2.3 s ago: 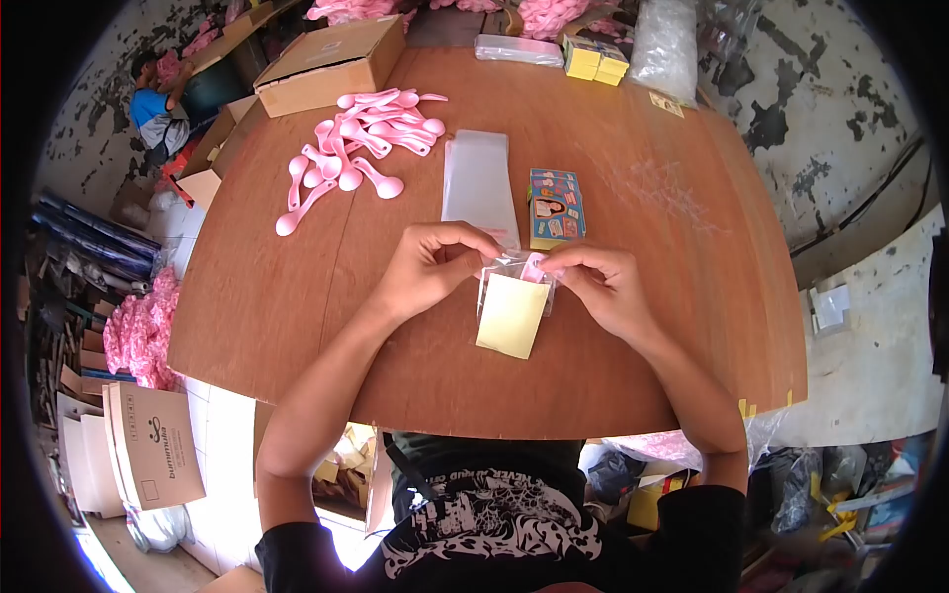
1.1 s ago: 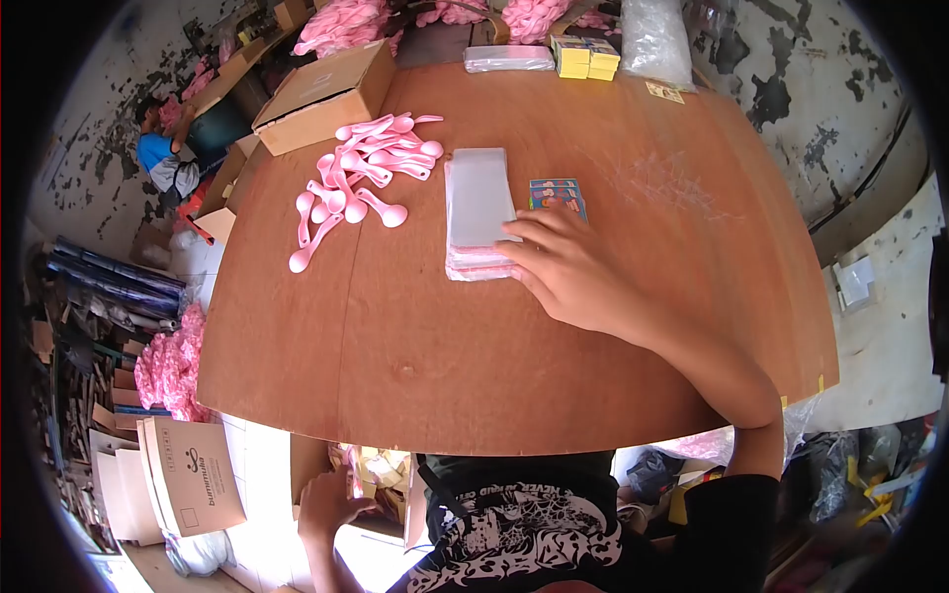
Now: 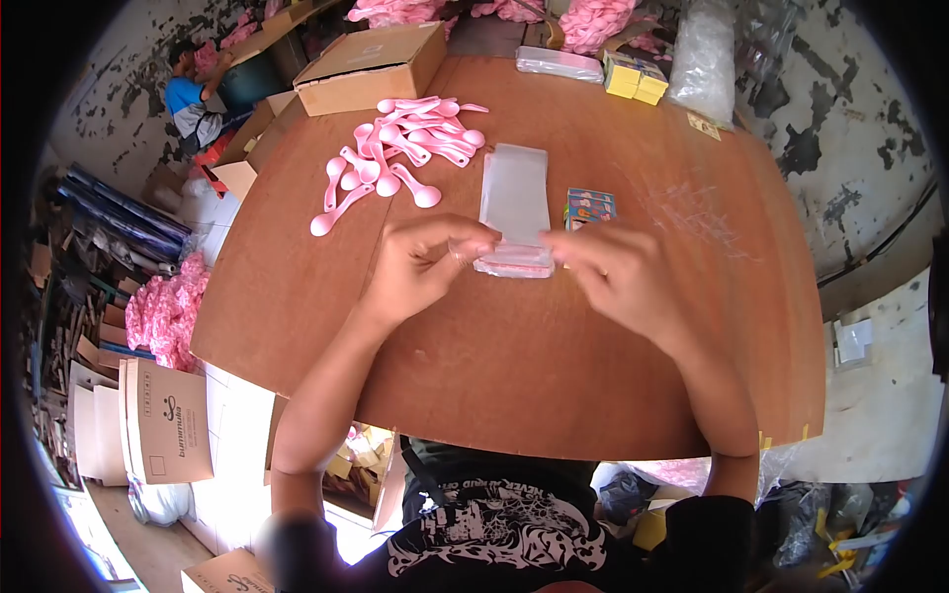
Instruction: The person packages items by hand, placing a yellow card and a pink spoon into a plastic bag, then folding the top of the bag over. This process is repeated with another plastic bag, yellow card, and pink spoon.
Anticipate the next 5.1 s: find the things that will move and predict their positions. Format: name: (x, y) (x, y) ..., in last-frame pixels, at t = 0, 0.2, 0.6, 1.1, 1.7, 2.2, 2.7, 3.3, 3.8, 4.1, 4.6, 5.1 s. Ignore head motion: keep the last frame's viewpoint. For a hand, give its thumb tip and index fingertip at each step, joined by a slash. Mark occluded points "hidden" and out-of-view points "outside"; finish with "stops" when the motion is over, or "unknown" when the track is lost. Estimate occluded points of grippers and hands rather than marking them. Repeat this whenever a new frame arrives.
clear plastic bag: (516, 255) (513, 238) (508, 257) (515, 256) (544, 284) (552, 291) (566, 296) (543, 322) (500, 324) (496, 309) (488, 298) (500, 309)
yellow card: (590, 209) (590, 209) (588, 224) (675, 174) (579, 232) (596, 229) (561, 302) (532, 342) (458, 368) (452, 357) (461, 328) (479, 332)
pink spoon: (417, 187) (417, 187) (417, 187) (417, 187) (417, 187) (417, 187) (417, 187) (417, 187) (409, 187) (397, 178) (586, 160) (561, 196)
left hand: (490, 246)/(494, 239) (503, 209)/(510, 192) (503, 210)/(496, 180) (510, 228)/(504, 194) (542, 281)/(548, 240) (561, 280)/(570, 241) (592, 267)/(601, 221) (566, 313)/(573, 270) (505, 338)/(515, 315) (500, 325)/(521, 272) (506, 282)/(510, 247) (515, 280)/(523, 278)
right hand: (557, 270)/(546, 244) (605, 248)/(603, 226) (602, 258)/(607, 246) (704, 170)/(708, 170) (638, 207)/(637, 205) (649, 216)/(653, 202) (616, 277)/(604, 252) (583, 312)/(565, 305) (411, 181)/(408, 174) (410, 177)/(410, 169) (593, 141)/(612, 97) (561, 184)/(592, 133)

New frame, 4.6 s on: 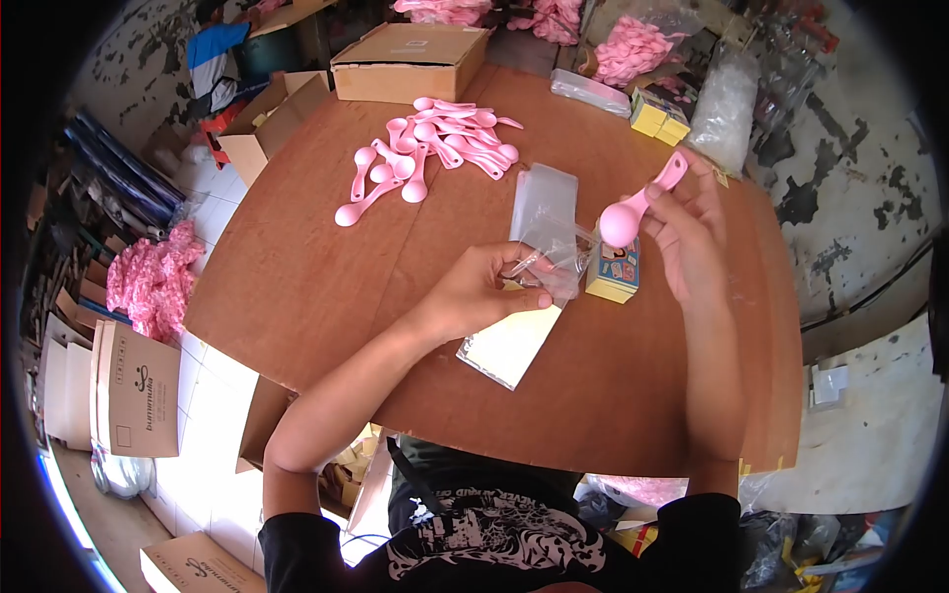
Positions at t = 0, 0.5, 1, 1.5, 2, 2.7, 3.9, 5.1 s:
clear plastic bag: (525, 311) (537, 323) (544, 317) (578, 294) (600, 303) (546, 370) (554, 300) (561, 331)
yellow card: (510, 338) (523, 344) (533, 343) (569, 313) (577, 321) (542, 388) (549, 332) (558, 343)
pink spoon: (642, 200) (621, 229) (591, 253) (592, 267) (620, 302) (574, 342) (570, 302) (589, 300)
left hand: (551, 299)/(555, 266) (559, 298)/(563, 297) (564, 298)/(568, 297) (560, 290)/(563, 260) (538, 260)/(548, 240) (552, 308)/(563, 290) (539, 265)/(540, 224) (541, 286)/(549, 274)
right hand: (651, 185)/(669, 147) (617, 217)/(647, 176) (585, 243)/(608, 200) (622, 239)/(620, 227) (649, 256)/(638, 242) (580, 298)/(586, 290) (727, 236)/(725, 219) (599, 298)/(589, 287)

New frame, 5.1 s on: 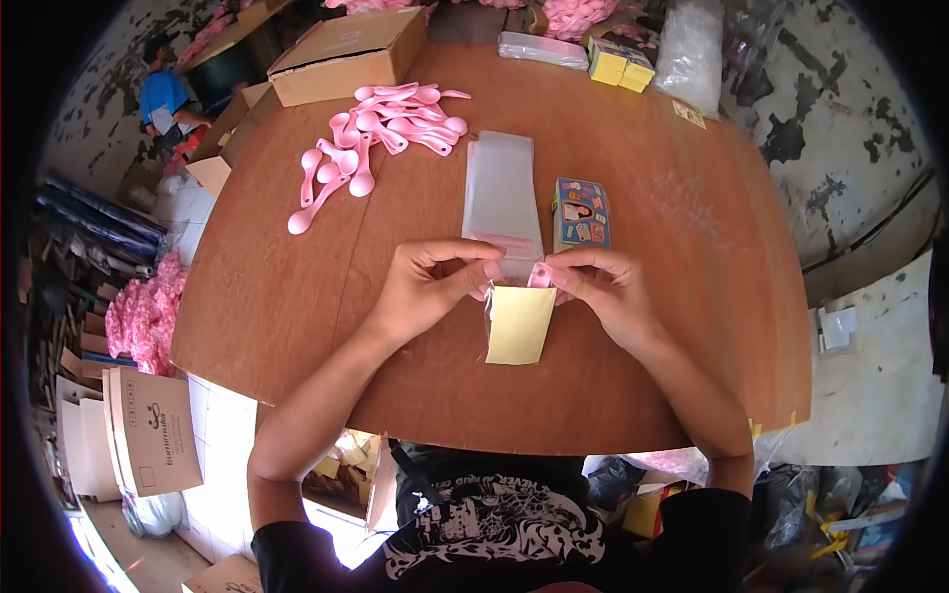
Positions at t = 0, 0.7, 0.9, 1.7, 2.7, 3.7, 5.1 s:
clear plastic bag: (520, 311) (515, 316) (514, 316) (452, 465) hidden hidden hidden
yellow card: (519, 325) (512, 326) (511, 326) (444, 476) hidden hidden hidden
pink spoon: (540, 276) (535, 279) (535, 278) (482, 460) hidden hidden hidden
clear plastic bag: hidden (505, 196) (505, 196) (505, 196) (511, 200) (476, 289) (487, 338)
yellow card: (583, 213) (583, 213) (583, 213) (583, 213) (583, 213) (583, 217) (521, 301)
left hand: (490, 265)/(499, 250) (482, 266)/(497, 261) (486, 266)/(492, 258) (438, 473)/(436, 451) (493, 229)/(495, 219) (488, 279)/(490, 256) (545, 292)/(544, 283)
right hand: (559, 269)/(547, 258) (562, 274)/(543, 273) (553, 286)/(543, 275) (558, 289)/(555, 262) (523, 275)/(534, 235) (602, 240)/(596, 219) (575, 277)/(568, 265)

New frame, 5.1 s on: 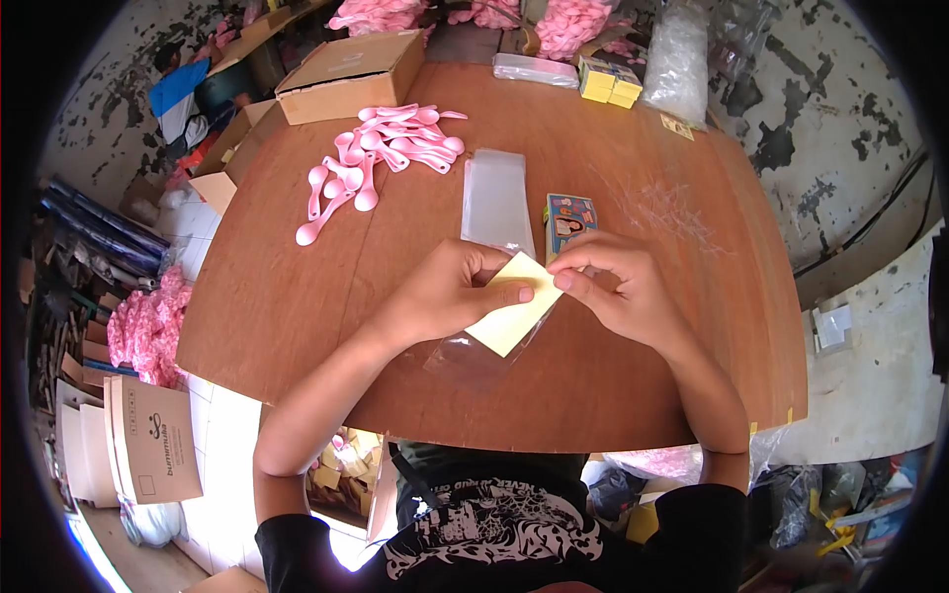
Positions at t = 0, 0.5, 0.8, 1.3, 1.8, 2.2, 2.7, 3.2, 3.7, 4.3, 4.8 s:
clear plastic bag: (482, 334) (496, 339) (481, 336) (464, 332) (465, 334) (465, 341) (484, 362) (483, 368) (488, 368) (487, 369) (488, 358)
yellow card: (515, 304) (492, 344) (487, 353) (471, 352) (473, 350) (472, 350) (480, 381) (476, 384) stops
pink spoon: hidden hidden hidden hidden (418, 121) (578, 272) (576, 364) (573, 349) (587, 348) (565, 362) (589, 317)
left hand: (534, 290)/(534, 284) (550, 285)/(555, 271) (514, 341)/(519, 289) (495, 341)/(506, 292) (499, 339)/(509, 289) (500, 340)/(505, 292) (509, 376)/(521, 313) (504, 384)/(531, 323) (507, 380)/(535, 324) (505, 392)/(538, 339) (504, 386)/(533, 326)
right hand: (560, 276)/(554, 266) (541, 326)/(526, 313) (525, 267)/(512, 263) (432, 130)/(431, 128) (445, 110)/(446, 105) (639, 235)/(635, 223) (564, 316)/(540, 299) (572, 301)/(554, 271) (616, 285)/(600, 257) (579, 321)/(549, 293) (614, 287)/(592, 270)

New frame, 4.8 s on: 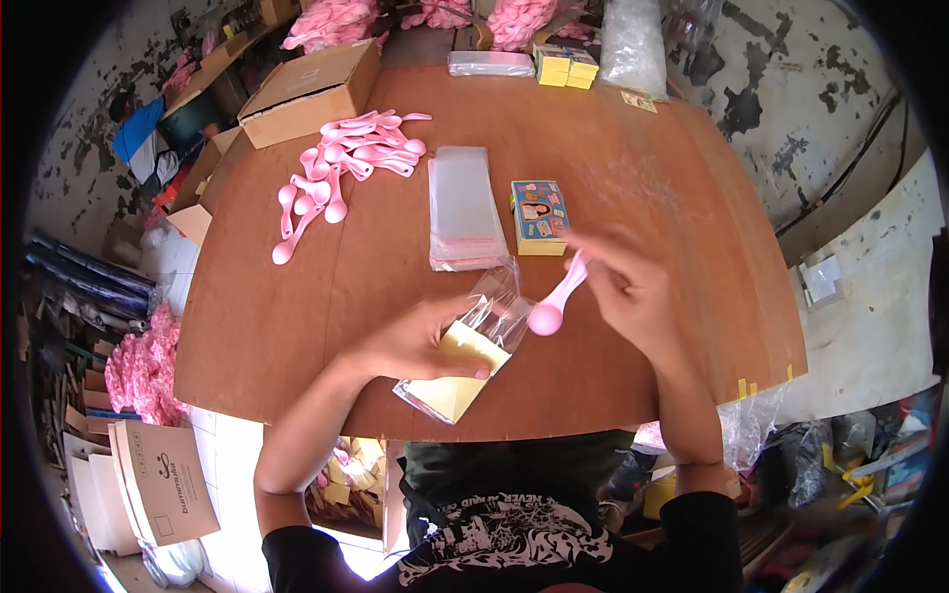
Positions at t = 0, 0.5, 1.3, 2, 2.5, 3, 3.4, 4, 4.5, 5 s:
clear plastic bag: (466, 348) (468, 320) (467, 305) (482, 268) (473, 187) (468, 311) (471, 327) (468, 279) (475, 294) (492, 305)
yellow card: (455, 372) (458, 349) (461, 327) (482, 304) (474, 319) (466, 335) (469, 346) (465, 313) (473, 321) (493, 326)
pink spoon: (560, 295) (549, 327) (499, 221) (496, 244) (480, 189) (477, 298) (491, 302) (471, 270) (481, 281) (497, 283)
left hand: (486, 375)/(508, 312) (492, 342)/(497, 261) (486, 319)/(487, 256) (488, 268)/(500, 245) (453, 256)/(430, 194) (471, 262)/(483, 238) (481, 285)/(486, 248) (454, 252)/(453, 215) (462, 262)/(460, 233) (472, 268)/(481, 261)
right hand: (583, 262)/(557, 247) (550, 270)/(516, 247) (536, 158)/(524, 147) (496, 197)/(489, 199) (501, 155)/(500, 150) (476, 233)/(478, 227) (498, 261)/(502, 245) (638, 119)/(632, 128) (528, 265)/(524, 242) (519, 270)/(510, 263)

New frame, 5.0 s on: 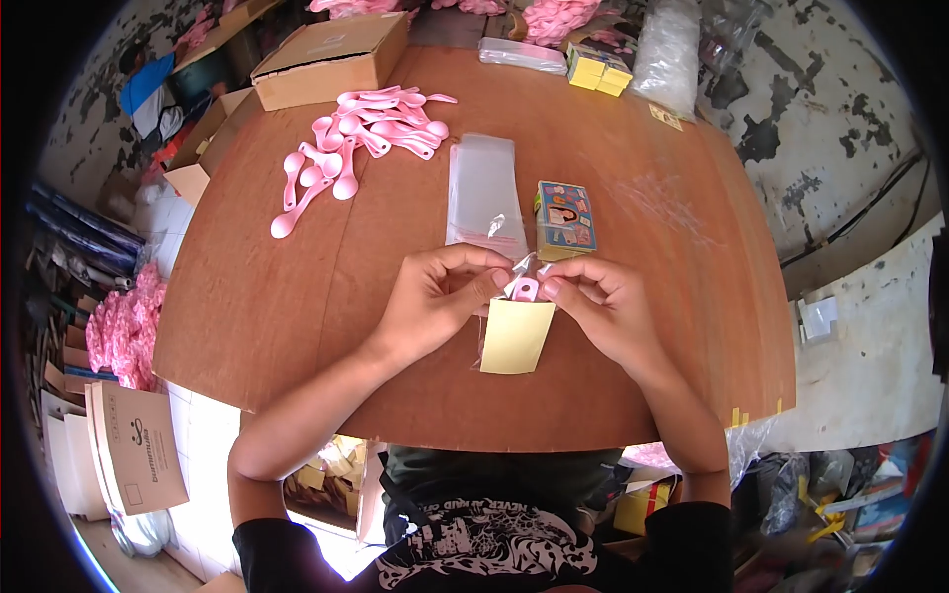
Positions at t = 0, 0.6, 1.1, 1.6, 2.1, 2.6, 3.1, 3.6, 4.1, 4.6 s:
clear plastic bag: (517, 314) (517, 327) (508, 328) (513, 324) (334, 463) hidden hidden hidden hidden hidden
yellow card: (516, 337) (517, 339) (507, 338) (511, 335) (330, 471) hidden hidden hidden hidden hidden
clear plastic bag: (485, 193) (485, 193) (485, 193) (485, 193) (485, 193) (485, 196) (491, 273) (443, 260) (479, 306) (489, 302)
yellow card: (565, 216) (565, 216) (565, 216) (565, 216) (565, 216) (565, 216) (565, 216) (564, 214) (539, 228) (519, 288)
left hand: (502, 272)/(510, 264) (490, 271)/(502, 268) (477, 280)/(496, 277) (512, 326)/(518, 257) (339, 482)/(329, 452) (454, 403)/(483, 368) (470, 260)/(483, 233) (450, 222)/(456, 223) (500, 275)/(505, 275) (536, 267)/(532, 270)
right hand: (551, 280)/(541, 271) (556, 279)/(544, 273) (557, 295)/(536, 289) (539, 316)/(542, 285) (523, 283)/(516, 247) (497, 268)/(501, 224) (552, 264)/(539, 218) (587, 231)/(588, 222) (592, 206)/(583, 203) (565, 255)/(558, 244)

